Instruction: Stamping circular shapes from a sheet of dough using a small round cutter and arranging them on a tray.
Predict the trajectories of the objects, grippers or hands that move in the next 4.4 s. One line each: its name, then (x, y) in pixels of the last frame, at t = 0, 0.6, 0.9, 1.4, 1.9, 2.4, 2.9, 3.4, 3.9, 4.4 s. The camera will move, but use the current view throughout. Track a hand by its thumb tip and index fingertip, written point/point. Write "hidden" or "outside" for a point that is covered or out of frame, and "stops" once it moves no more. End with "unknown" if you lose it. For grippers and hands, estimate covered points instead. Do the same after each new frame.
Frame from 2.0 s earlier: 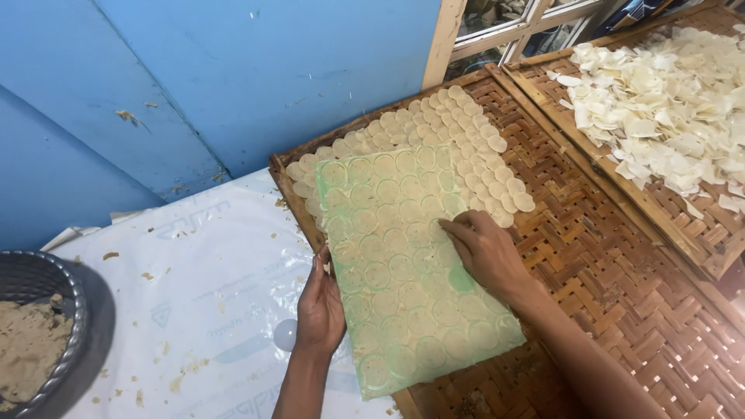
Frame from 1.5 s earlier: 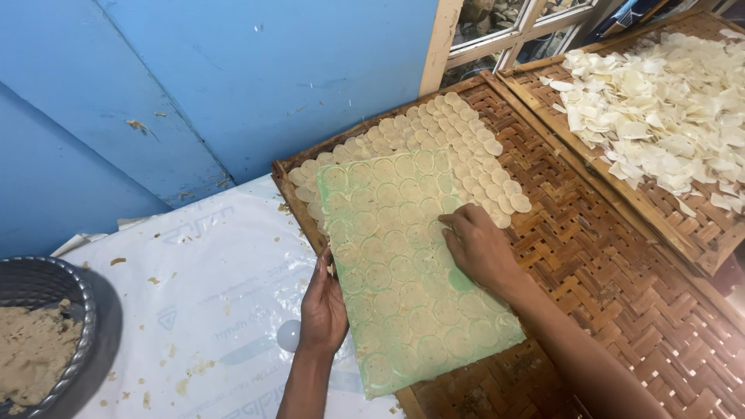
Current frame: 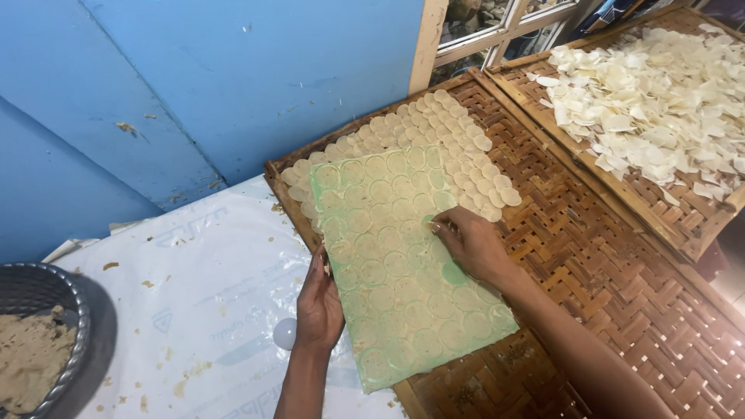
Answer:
round dough disc: (433, 226) (487, 158) (485, 157) (483, 157) (489, 159) (489, 159) (489, 159) hidden hidden hidden
round dough disc: (411, 230) (414, 231) (413, 229) (411, 232) (410, 236) (413, 235) (433, 221) (502, 172) stops
right hand: (436, 229)/(436, 224) (492, 151)/(496, 149) (491, 151)/(494, 151) (489, 150)/(491, 152) (463, 192)/(463, 183) (413, 239)/(418, 231) (441, 221)/(440, 211) (505, 168)/(507, 169) (504, 170)/(511, 159) (404, 247)/(402, 239)

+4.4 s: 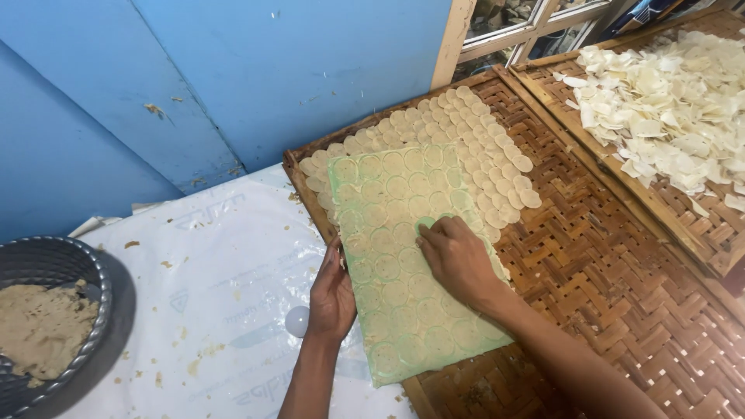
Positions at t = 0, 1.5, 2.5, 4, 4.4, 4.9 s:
round dough disc: (404, 234) (531, 177) (530, 168) (530, 168) (530, 168) hidden
round dough disc: (409, 260) (417, 261) (413, 261) (431, 240) (525, 186) (535, 183)
left hand: (337, 255)/(346, 228) (339, 259)/(350, 237) (336, 258)/(346, 233) (332, 250)/(343, 243) (331, 252)/(342, 245) (336, 250)/(351, 234)
right hand: (422, 241)/(419, 233) (538, 173)/(542, 169) (415, 261)/(408, 249) (437, 241)/(432, 235) (529, 188)/(528, 186) (545, 178)/(549, 175)

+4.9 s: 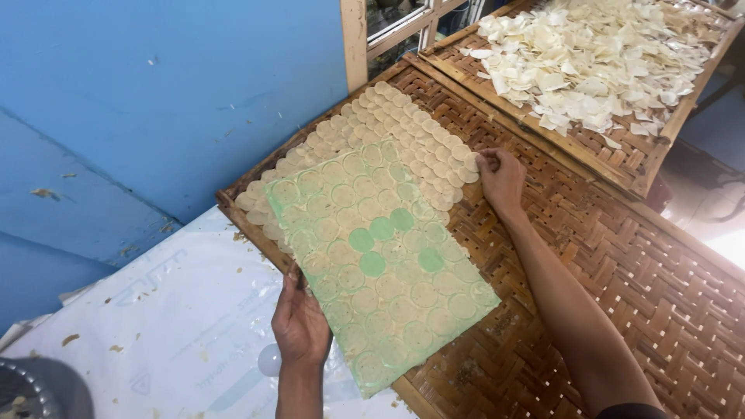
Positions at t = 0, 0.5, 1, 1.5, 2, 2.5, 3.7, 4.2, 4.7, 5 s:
round dough disc: (350, 277) (349, 282) (350, 287) (355, 280) (357, 276) (348, 283) (388, 205) (396, 89) (398, 81) (397, 78)
left hand: (288, 280)/(301, 258) (285, 286)/(293, 256) (288, 288)/(296, 261) (292, 285)/(302, 260) (290, 284)/(299, 266) (287, 285)/(295, 257) (288, 286)/(299, 258) (294, 292)/(307, 263) (292, 291)/(304, 273) (295, 287)/(308, 259)
right hand: (479, 159)/(482, 155) (468, 179)/(470, 166) (370, 285)/(368, 276) (361, 284)/(361, 277) (370, 274)/(365, 270) (354, 279)/(348, 274) (384, 211)/(381, 204) (398, 91)/(400, 92) (401, 78)/(402, 76) (401, 74)/(402, 72)

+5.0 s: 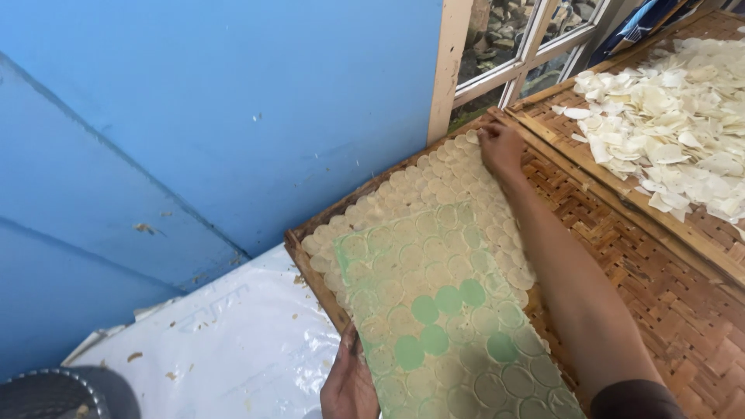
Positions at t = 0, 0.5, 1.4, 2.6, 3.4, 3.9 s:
green board with stamped dough sheet: (443, 328) (442, 347) (443, 355) (442, 346) (433, 337) (437, 333)
round dough disc: (411, 257) (413, 267) (414, 271) (419, 259) (487, 143) (484, 137)
right hand: (479, 134)/(481, 131) (428, 269)/(421, 253) (416, 272)/(418, 264) (430, 255)/(425, 247) (485, 143)/(487, 145) (493, 134)/(490, 138)

